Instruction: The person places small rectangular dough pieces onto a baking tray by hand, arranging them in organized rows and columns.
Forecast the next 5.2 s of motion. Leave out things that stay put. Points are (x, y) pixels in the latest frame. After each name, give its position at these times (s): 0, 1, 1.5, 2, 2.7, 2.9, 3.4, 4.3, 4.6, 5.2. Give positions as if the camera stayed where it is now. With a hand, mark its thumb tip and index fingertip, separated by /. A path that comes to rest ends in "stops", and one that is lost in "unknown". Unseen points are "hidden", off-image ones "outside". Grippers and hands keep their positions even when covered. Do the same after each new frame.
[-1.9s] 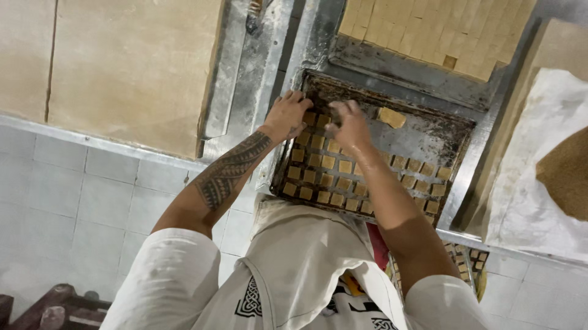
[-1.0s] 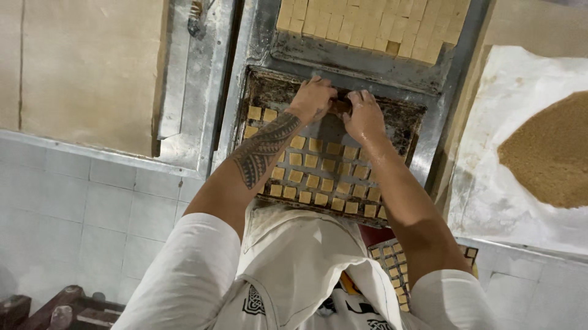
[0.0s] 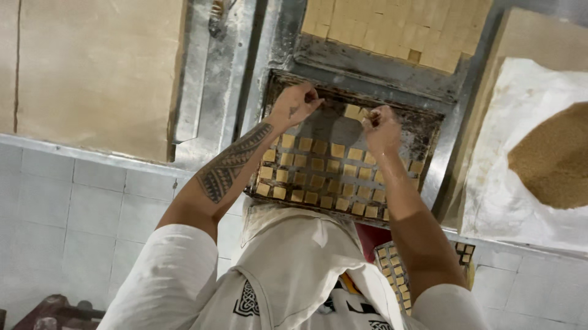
small stack of tan dough squares: (355, 112) (355, 112) (352, 106) (360, 109) (360, 109) (357, 107) (381, 108) hidden hidden hidden
small stack of tan dough squares: (447, 62) (447, 62) (447, 62) (447, 62) (447, 62) (447, 62) (447, 62) (447, 62) (447, 62) (438, 71)
left hand: (319, 103)/(314, 101) (333, 115)/(339, 99) (339, 102)/(345, 97) (348, 105)/(339, 105) (330, 127)/(339, 113) (337, 111)/(344, 96) (347, 103)/(348, 97) (354, 128)/(349, 116) (292, 159)/(286, 148) (255, 172)/(256, 165)
right hand: (359, 119)/(367, 114) (363, 119)/(370, 108) (359, 112)/(362, 101) (381, 114)/(380, 112) (356, 132)/(365, 116) (364, 116)/(372, 103) (374, 114)/(379, 106) (411, 87)/(417, 84) (435, 54)/(441, 62) (439, 59)/(445, 68)

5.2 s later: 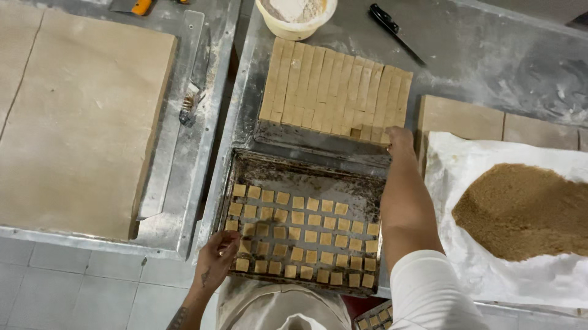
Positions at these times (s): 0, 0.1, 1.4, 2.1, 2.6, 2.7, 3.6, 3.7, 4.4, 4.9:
small stack of tan dough squares: (386, 138) (387, 139) (335, 172) (337, 170) (337, 170) (337, 170) (340, 178) stops
tan dough square: hidden hidden hidden hidden hidden hidden hidden hidden (351, 165) (341, 174)
left hand: (236, 242)/(237, 235) (234, 240)/(235, 233) (315, 172)/(322, 161) (360, 193)/(361, 186) (356, 195)/(363, 185) (347, 195)/(353, 181) (323, 178)/(328, 170) (321, 179)/(327, 171) (326, 174)/(323, 171) (313, 154)/(305, 160)
right hand: (387, 127)/(393, 134) (389, 130)/(395, 136) (342, 174)/(339, 163) (380, 194)/(381, 186) (378, 200)/(380, 184) (374, 196)/(377, 182) (343, 179)/(346, 170) (344, 179)/(347, 172) (355, 166)/(354, 165) (340, 174)/(341, 175)

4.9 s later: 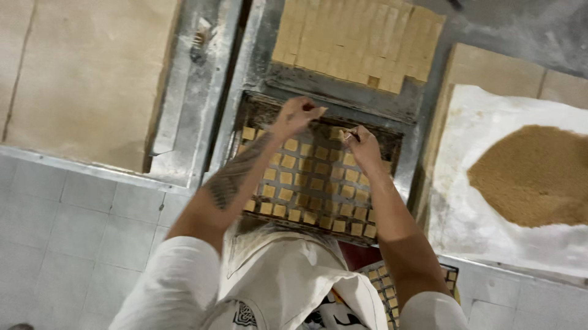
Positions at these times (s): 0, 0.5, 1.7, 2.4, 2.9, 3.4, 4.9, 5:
small stack of tan dough squares: (337, 134) (337, 134) (352, 134) (346, 132) stops
tan dough square: (319, 112) (267, 114) (260, 121) stops
tan dough square: (347, 136) (280, 116) (274, 124) stops
tan dough square: hidden hidden hidden (293, 124) (274, 111) (271, 113) (263, 106) (263, 106)
tan dough square: hidden hidden hidden (332, 136) (283, 109) (277, 109) stops
left hand: (319, 111)/(311, 117) (265, 120)/(267, 115) (338, 138)/(346, 126) (298, 125)/(293, 123) (268, 115)/(273, 104) (268, 121)/(272, 107) (305, 135)/(312, 122) (323, 139)/(330, 127)
right hand: (345, 135)/(347, 136) (283, 119)/(286, 113) (358, 142)/(362, 127) (334, 138)/(338, 133) (289, 116)/(291, 105) (288, 122)/(293, 107) (361, 143)/(367, 132) (360, 147)/(367, 136)

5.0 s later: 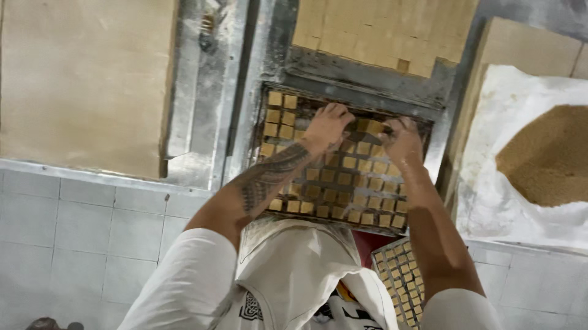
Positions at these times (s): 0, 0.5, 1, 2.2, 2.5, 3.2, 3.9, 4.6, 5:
small stack of tan dough squares: (370, 126) (389, 127) (386, 128) (379, 127) stops
left hand: (342, 129)/(350, 116) (358, 122)/(364, 113) (355, 124)/(360, 117) (299, 117)/(305, 107) (303, 117)/(310, 107) (353, 125)/(359, 116) (343, 102)/(338, 99) (307, 108)/(312, 95) (308, 114)/(319, 97)
right hand: (381, 135)/(388, 122) (381, 129)/(384, 118) (382, 125)/(383, 117) (324, 122)/(327, 113) (325, 128)/(329, 110) (378, 131)/(384, 122) (386, 114)/(387, 110) (330, 113)/(334, 98) (360, 117)/(367, 104)

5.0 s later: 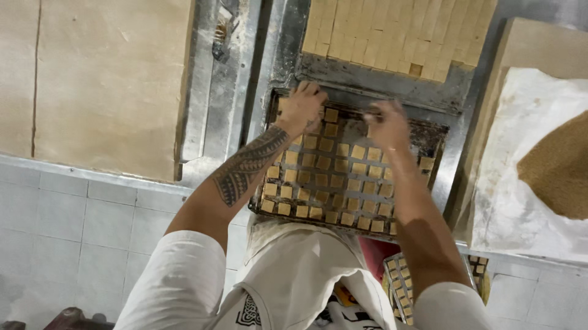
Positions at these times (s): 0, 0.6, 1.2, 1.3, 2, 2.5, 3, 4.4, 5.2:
small stack of tan dough squares: (383, 128) (383, 126) (365, 124) (360, 122) hidden hidden hidden hidden hidden
small stack of tan dough squares: (435, 72) (435, 72) (435, 72) (435, 72) (435, 72) (424, 68) (426, 65) (412, 137) (409, 135)
left hand: (313, 116)/(324, 99) (356, 117)/(358, 111) (336, 116)/(338, 111) (334, 117)/(338, 109) (330, 131)/(331, 115) (308, 127)/(306, 119) (294, 121)/(293, 114) (385, 138)/(385, 131) (389, 131)/(386, 127)
right hand: (365, 119)/(372, 106) (381, 133)/(385, 119) (361, 128)/(363, 114) (358, 129)/(359, 114) (380, 111)/(386, 100) (428, 58)/(438, 56) (432, 55)/(438, 57) (407, 137)/(405, 126) (407, 135)/(410, 128)

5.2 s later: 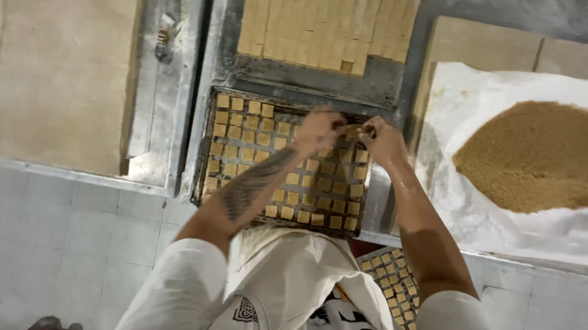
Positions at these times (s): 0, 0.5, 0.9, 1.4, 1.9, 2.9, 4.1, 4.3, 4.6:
small stack of tan dough squares: (356, 133) (357, 130) (357, 130) (357, 130) (358, 128) (354, 127) (370, 133) stops
tan dough square: hidden hidden hidden hidden hidden (330, 116) (302, 116) stops
left hand: (341, 132)/(339, 128) (280, 115)/(286, 107) (282, 119)/(286, 105) (317, 128)/(321, 111) (339, 134)/(347, 125) (330, 112)/(319, 114) (297, 122)/(288, 125) (276, 129)/(270, 132) (270, 133)/(266, 136)
right hand: (361, 134)/(365, 128) (302, 115)/(303, 106) (303, 122)/(308, 107) (376, 122)/(377, 113) (366, 130)/(366, 121) (364, 127)/(364, 122) (334, 137)/(340, 128) (324, 137)/(330, 134) (315, 139)/(318, 125)

